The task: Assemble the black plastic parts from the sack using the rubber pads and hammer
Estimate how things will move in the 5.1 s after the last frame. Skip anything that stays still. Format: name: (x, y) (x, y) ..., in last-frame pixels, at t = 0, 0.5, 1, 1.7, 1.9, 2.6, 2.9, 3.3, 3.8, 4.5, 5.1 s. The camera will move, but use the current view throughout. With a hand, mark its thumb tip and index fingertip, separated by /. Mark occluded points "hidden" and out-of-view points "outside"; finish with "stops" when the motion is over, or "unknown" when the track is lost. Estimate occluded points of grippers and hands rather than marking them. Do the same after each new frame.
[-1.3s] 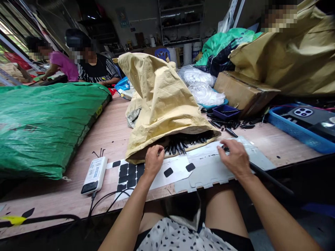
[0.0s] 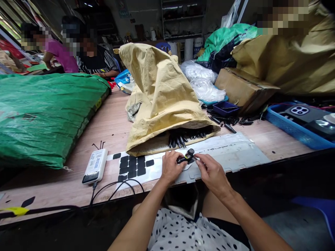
small hammer with black handle: (214, 178) (214, 176) (248, 166) (248, 162) stops
black plastic part: (183, 160) (184, 159) (184, 159) (186, 158) (186, 159) (188, 161) (188, 161) (187, 160) (187, 159) (185, 200) hidden
left hand: (186, 162)/(184, 158) (186, 162)/(184, 158) (185, 160)/(185, 157) (185, 160)/(185, 158) (184, 160)/(184, 158) (183, 158)/(183, 165) (185, 159)/(186, 162) (184, 160)/(184, 163) (184, 159)/(184, 163) (188, 206)/(189, 199) (167, 138)/(168, 140)
right hand: (199, 161)/(194, 156) (200, 160)/(194, 153) (229, 150)/(226, 146) (189, 160)/(192, 161) (188, 159)/(191, 162) (188, 164)/(191, 163) (189, 162)/(192, 163) (189, 161)/(192, 166) (194, 157)/(196, 156) (200, 147)/(202, 149) (201, 147)/(202, 148)

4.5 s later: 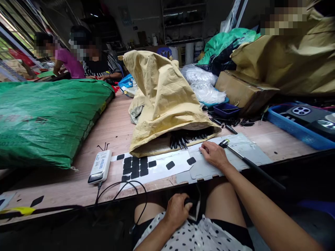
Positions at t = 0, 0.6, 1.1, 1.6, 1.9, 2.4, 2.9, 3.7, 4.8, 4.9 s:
small hammer with black handle: (249, 163) (249, 163) (249, 163) (249, 163) (246, 163) (210, 178) (219, 176) (240, 158) stops
black plastic part: hidden hidden (170, 144) (184, 159) stops
left hand: (190, 207)/(191, 200) (169, 140)/(170, 141) (172, 147)/(171, 144) (185, 161)/(184, 158) stops
right hand: (201, 148)/(203, 150) (202, 148)/(203, 150) (202, 148)/(203, 150) (234, 152)/(237, 148) (232, 152)/(231, 151) (199, 167)/(191, 160) (208, 164)/(201, 156) (191, 161)/(191, 158) (188, 162)/(193, 163) (188, 159)/(192, 163)

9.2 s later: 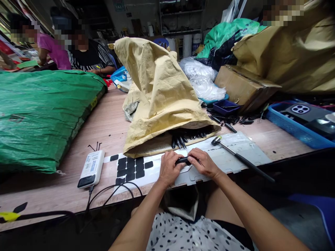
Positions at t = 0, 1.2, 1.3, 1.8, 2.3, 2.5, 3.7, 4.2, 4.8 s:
right hand: (189, 159)/(189, 161) (191, 153)/(191, 160) (191, 153)/(190, 160) (190, 154)/(192, 161) (192, 152)/(191, 160) (191, 155)/(192, 161) (187, 161)/(189, 161) stops

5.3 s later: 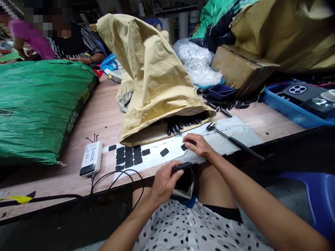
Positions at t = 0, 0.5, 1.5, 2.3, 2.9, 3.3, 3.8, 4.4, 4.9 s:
small hammer with black handle: (233, 141) (233, 141) (233, 141) (199, 163) (206, 160) (232, 143) stops
right hand: (183, 145)/(183, 145) (183, 144)/(184, 146) (218, 133)/(221, 129) (187, 150)/(181, 143) (194, 146)/(189, 140) (220, 134)/(218, 131) (179, 150)/(176, 144) (172, 153)/(172, 144) (178, 147)/(178, 145)

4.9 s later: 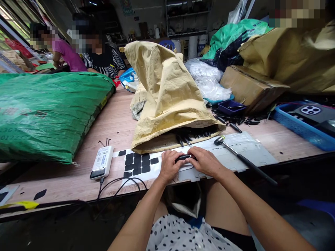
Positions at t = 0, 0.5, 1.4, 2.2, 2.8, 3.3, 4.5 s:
left hand: (186, 160)/(186, 156) (183, 160)/(184, 158) (181, 160)/(183, 158) (185, 160)/(185, 158) (182, 159)/(183, 157) (182, 161)/(184, 158) (192, 206)/(192, 195)
right hand: (188, 159)/(188, 157) (185, 159)/(187, 162) (188, 160)/(189, 163) (190, 160)/(189, 159) (187, 160)/(190, 162) (187, 159)/(191, 164) (200, 148)/(203, 154)

